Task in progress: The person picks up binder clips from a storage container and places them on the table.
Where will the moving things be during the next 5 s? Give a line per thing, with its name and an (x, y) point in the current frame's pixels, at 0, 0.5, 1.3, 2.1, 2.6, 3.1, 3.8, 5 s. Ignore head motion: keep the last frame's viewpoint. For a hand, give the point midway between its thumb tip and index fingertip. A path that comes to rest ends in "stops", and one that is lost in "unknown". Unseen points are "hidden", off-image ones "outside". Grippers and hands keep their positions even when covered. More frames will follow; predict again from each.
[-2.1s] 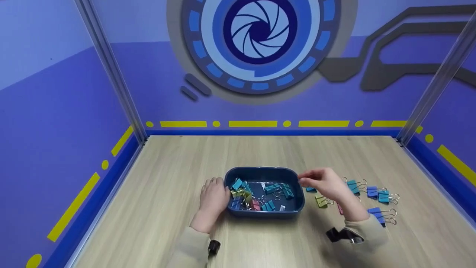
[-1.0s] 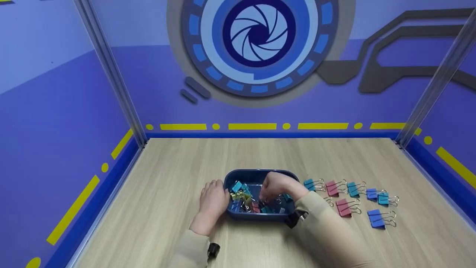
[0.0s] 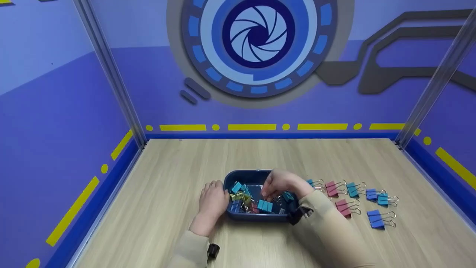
teal binder clip: (265, 205) (277, 196) (313, 190) (310, 202) stops
teal binder clip: (288, 196) (288, 196) (288, 196) (288, 196) (288, 196) (288, 196) (288, 196) (272, 208)
right hand: (266, 197) (279, 187) (316, 182) (314, 196) (314, 189) (307, 182) (283, 188) (278, 198)

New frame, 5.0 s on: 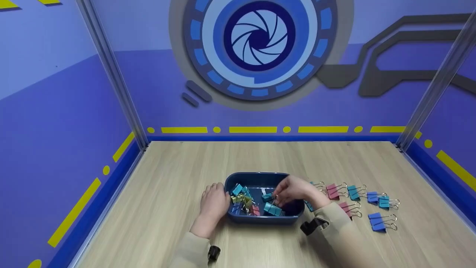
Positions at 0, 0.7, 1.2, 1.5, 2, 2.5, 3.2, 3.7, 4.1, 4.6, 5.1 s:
teal binder clip: (273, 210) (273, 203) (284, 190) (296, 179) (311, 169) (315, 174) (313, 179) stops
right hand: (278, 201) (281, 194) (293, 183) (305, 173) (322, 165) (327, 171) (323, 178) (325, 174) (326, 163) (304, 166) (287, 185)

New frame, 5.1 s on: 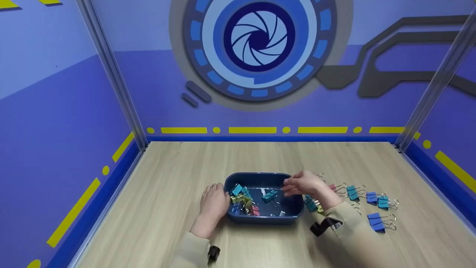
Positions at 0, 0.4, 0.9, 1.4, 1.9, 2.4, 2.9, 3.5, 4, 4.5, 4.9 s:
teal binder clip: (269, 196) (269, 196) (267, 197) (263, 197) (263, 194) (275, 182) (301, 165) (331, 166) (331, 175) stops
right hand: (287, 185) (279, 195) (274, 200) (273, 197) (273, 191) (286, 179) (313, 164) (343, 165) (343, 173) unknown

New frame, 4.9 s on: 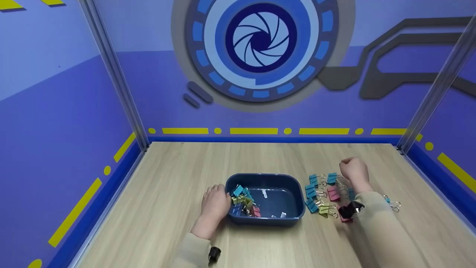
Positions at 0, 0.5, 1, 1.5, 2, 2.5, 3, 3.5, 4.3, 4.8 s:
yellow binder clip: (248, 203) (248, 203) (248, 203) (248, 203) (248, 203) (248, 202) (249, 201) (250, 198) (271, 180) (299, 167)
right hand: (343, 166) (317, 157) (284, 174) (264, 198) (259, 208) (259, 205) (258, 197) (261, 194) (283, 179) (310, 168)

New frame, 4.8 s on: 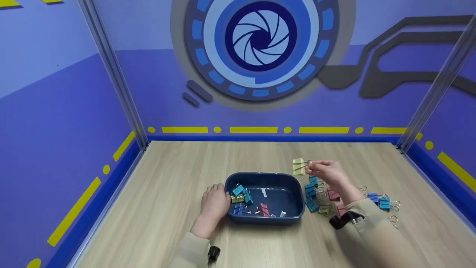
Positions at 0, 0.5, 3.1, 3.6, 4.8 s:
yellow binder clip: (299, 166) (331, 162) hidden (354, 179) (354, 179)
right hand: (310, 168) (343, 164) unknown

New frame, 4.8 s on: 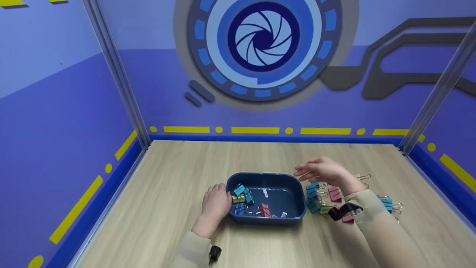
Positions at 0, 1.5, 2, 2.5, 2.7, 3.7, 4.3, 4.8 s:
pink binder clip: (266, 211) (268, 211) (270, 211) (271, 206) (271, 202) (304, 193) (326, 221) (328, 226)
right hand: (300, 170) (263, 210) (267, 201) (271, 195) (273, 191) (309, 182) (330, 209) (330, 214)

